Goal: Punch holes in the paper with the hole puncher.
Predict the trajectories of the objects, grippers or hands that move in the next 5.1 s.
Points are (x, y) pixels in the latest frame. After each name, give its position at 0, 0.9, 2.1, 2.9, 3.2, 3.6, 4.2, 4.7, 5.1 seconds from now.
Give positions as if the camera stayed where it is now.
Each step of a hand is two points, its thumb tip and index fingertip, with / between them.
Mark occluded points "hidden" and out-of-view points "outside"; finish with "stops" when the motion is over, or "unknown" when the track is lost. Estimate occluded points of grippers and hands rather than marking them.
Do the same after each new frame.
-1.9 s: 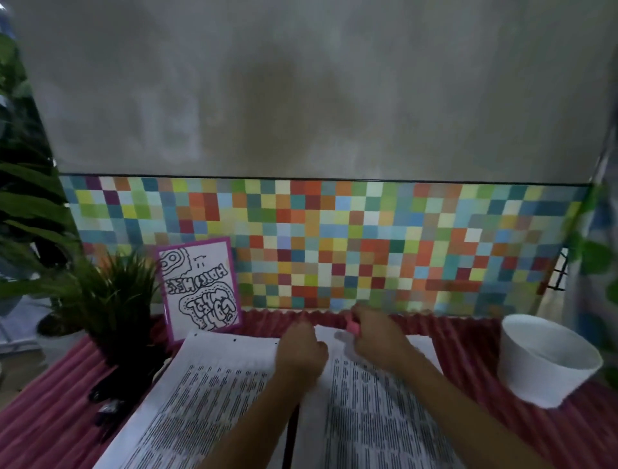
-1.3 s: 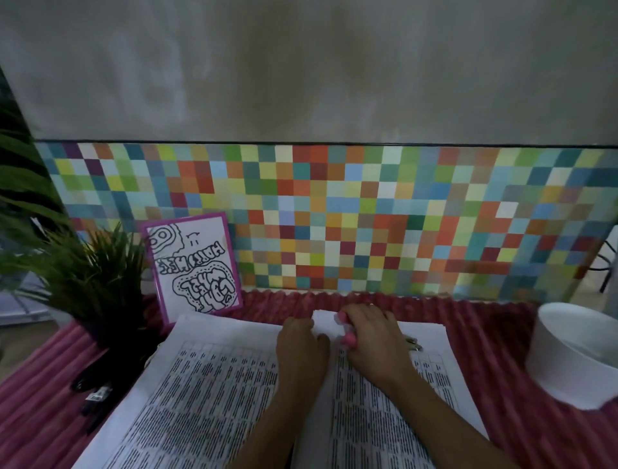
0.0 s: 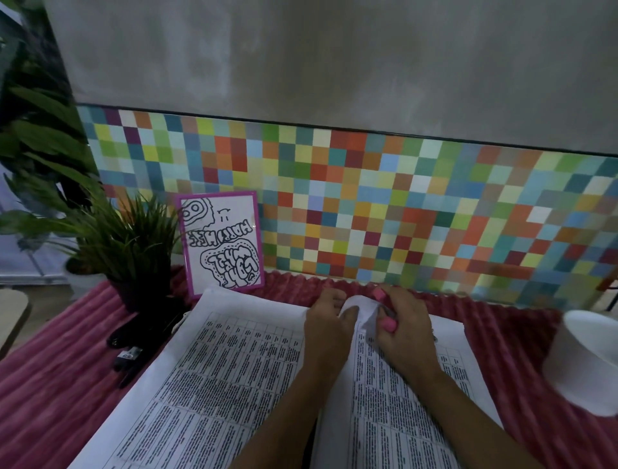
pink-handled hole puncher: (388, 322) (401, 292) (398, 277) (402, 225) (393, 228) (389, 227) (391, 232) (416, 241) (436, 245)
printed sheet marked IT: (394, 406) (419, 395) (421, 396) (420, 403) (422, 410) (415, 409) (414, 412) (413, 415) (419, 415)
left hand: (352, 305)/(350, 302) (369, 275)/(369, 280) (369, 284)/(376, 288) (371, 288)/(375, 281) (370, 287)/(374, 280) (367, 290)/(374, 293) (366, 289)/(375, 302) (361, 288)/(370, 308) (359, 290)/(366, 308)
right hand: (385, 312)/(373, 290) (387, 297)/(376, 272) (381, 282)/(370, 272) (442, 168)/(397, 175) (425, 171)/(386, 184) (413, 170)/(382, 192) (411, 176)/(386, 197) (434, 187)/(401, 198) (459, 191)/(426, 205)

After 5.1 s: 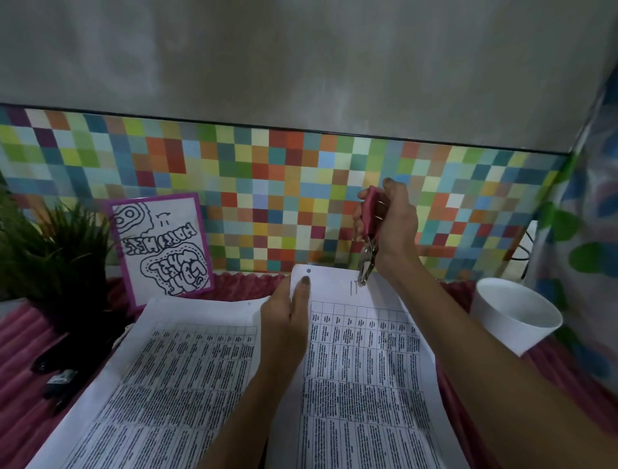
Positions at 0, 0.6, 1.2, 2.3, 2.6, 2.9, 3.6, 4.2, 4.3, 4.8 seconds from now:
pink-handled hole puncher: (369, 232) (367, 234) (349, 244) (392, 244) (389, 246) (389, 247) (385, 245) (401, 257) (401, 256) (435, 311)
printed sheet marked IT: (360, 384) (358, 385) (363, 397) (357, 401) (355, 400) (351, 396) (359, 387) (353, 393) (351, 392) (357, 390)
left hand: (304, 280)/(312, 296) (309, 280)/(315, 292) (343, 293)/(337, 285) (335, 295)/(330, 299) (335, 295)/(332, 299) (332, 294)/(325, 286) (376, 285)/(377, 289) (374, 319)/(380, 310) (362, 325)/(375, 310) (368, 280)/(368, 285)
right hand: (384, 183)/(358, 197) (378, 189)/(359, 206) (352, 200)/(333, 216) (396, 193)/(375, 213) (393, 197)/(374, 220) (395, 206)/(377, 227) (390, 204)/(373, 223) (400, 207)/(390, 224) (398, 212)/(391, 224) (402, 310)/(408, 294)

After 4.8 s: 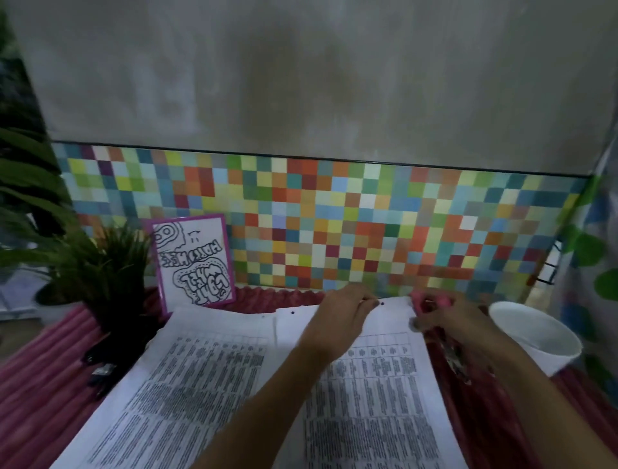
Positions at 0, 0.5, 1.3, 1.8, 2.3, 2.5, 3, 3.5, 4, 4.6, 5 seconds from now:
pink-handled hole puncher: (439, 332) (472, 302) (293, 337) (297, 318) (268, 315) (272, 304) (348, 328) (344, 337) (345, 337) (334, 323) (336, 310)
printed sheet marked IT: (362, 406) (403, 385) (194, 413) (206, 413) (206, 413) (204, 409) (187, 397) stops
printed sheet with table: hidden (289, 424) (289, 424) (289, 424) (289, 424) (289, 424) (289, 424) (361, 376) (345, 379) (325, 368) (321, 366)
left hand: (373, 298)/(374, 303) (326, 331)/(315, 318) (140, 363)/(147, 348) (139, 365)/(147, 358) (156, 356)/(150, 355) (149, 361)/(144, 371) (304, 313)/(295, 310) (305, 314)/(301, 311) (303, 319)/(304, 321) (302, 302)/(306, 292) (305, 302)/(308, 295)
right hand: (407, 328)/(413, 313) (442, 295)/(441, 284) (283, 326)/(279, 322) (284, 316)/(285, 317) (266, 332)/(274, 324) (269, 315)/(278, 315) (340, 325)/(350, 321) (337, 329)/(345, 314) (340, 328)/(346, 316) (330, 321)/(320, 289) (327, 318)/(320, 291)

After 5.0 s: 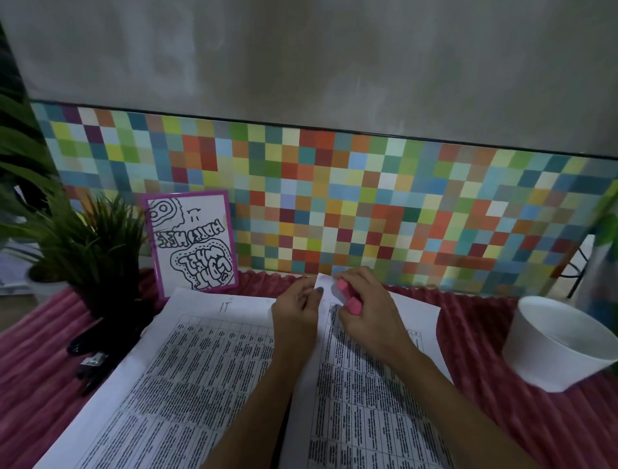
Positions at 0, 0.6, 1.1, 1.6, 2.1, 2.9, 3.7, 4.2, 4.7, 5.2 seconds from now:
pink-handled hole puncher: (351, 301) (355, 290) (347, 289) (351, 284) (375, 237) (357, 234) (352, 235) (353, 236) (376, 245) (395, 246)
left hand: (317, 290)/(320, 283) (326, 288)/(327, 284) (325, 281)/(335, 282) (319, 277)/(327, 289) (326, 279)/(333, 295) (329, 277)/(338, 280) (328, 280)/(339, 288) (331, 283)/(337, 295) (320, 276)/(326, 297) (324, 279)/(328, 301)
right hand: (342, 309)/(333, 279) (343, 295)/(338, 274) (330, 296)/(329, 260) (334, 288)/(333, 264) (391, 191)/(381, 190) (370, 189)/(361, 194) (364, 187)/(353, 199) (352, 192)/(344, 199) (376, 205)/(367, 210) (398, 205)/(392, 211)

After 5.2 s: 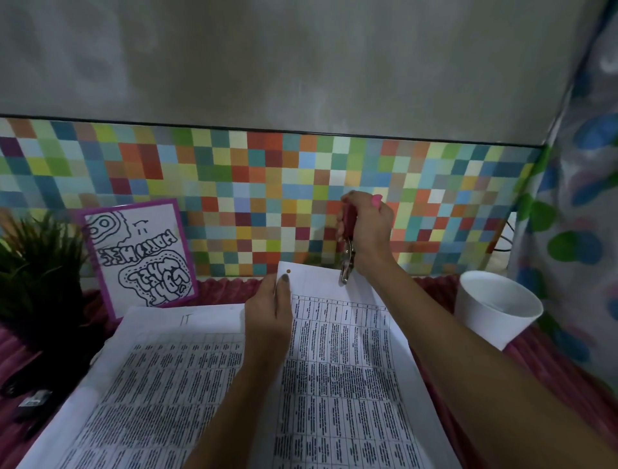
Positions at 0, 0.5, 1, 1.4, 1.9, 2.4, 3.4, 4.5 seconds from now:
pink-handled hole puncher: (348, 239) (349, 240) (350, 239) (351, 239) (347, 238) (339, 252) (355, 253) (365, 244)
left hand: (283, 278)/(289, 299) (285, 279)/(290, 301) (283, 279)/(288, 302) (283, 279)/(291, 300) (284, 279)/(289, 300) (321, 287)/(316, 267) (310, 288)/(313, 293) (348, 276)/(344, 264)
right hand: (347, 200)/(342, 206) (345, 203)/(339, 207) (349, 201)/(343, 205) (350, 202)/(344, 205) (350, 199)/(353, 213) (332, 207)/(326, 219) (347, 211)/(340, 221) (360, 203)/(353, 220)

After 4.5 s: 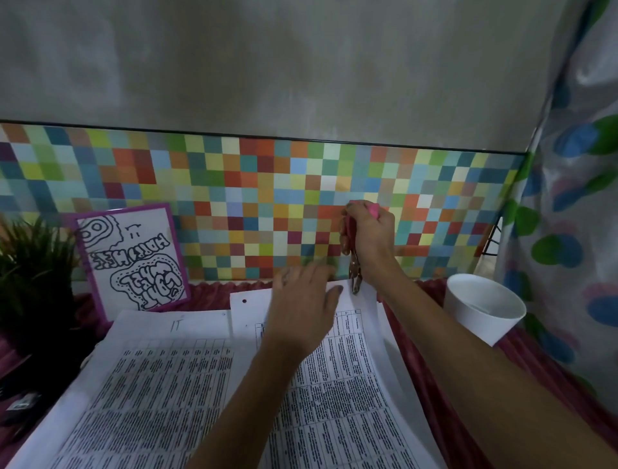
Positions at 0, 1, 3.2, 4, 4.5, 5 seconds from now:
pink-handled hole puncher: (353, 248) (358, 249) (395, 188) (254, 335) (257, 353) (317, 274)
printed sheet with table: (323, 389) (326, 392) (269, 215) (128, 445) (127, 441) (161, 400)
left hand: (337, 279)/(334, 267) (350, 282)/(345, 284) (169, 247)/(162, 231) outside (21, 464)/outside (135, 357)/(140, 337)
right hand: (349, 208)/(343, 225) (356, 207)/(352, 224) (360, 146)/(374, 138) (244, 345)/(249, 337) (231, 348)/(245, 350) (321, 286)/(316, 292)

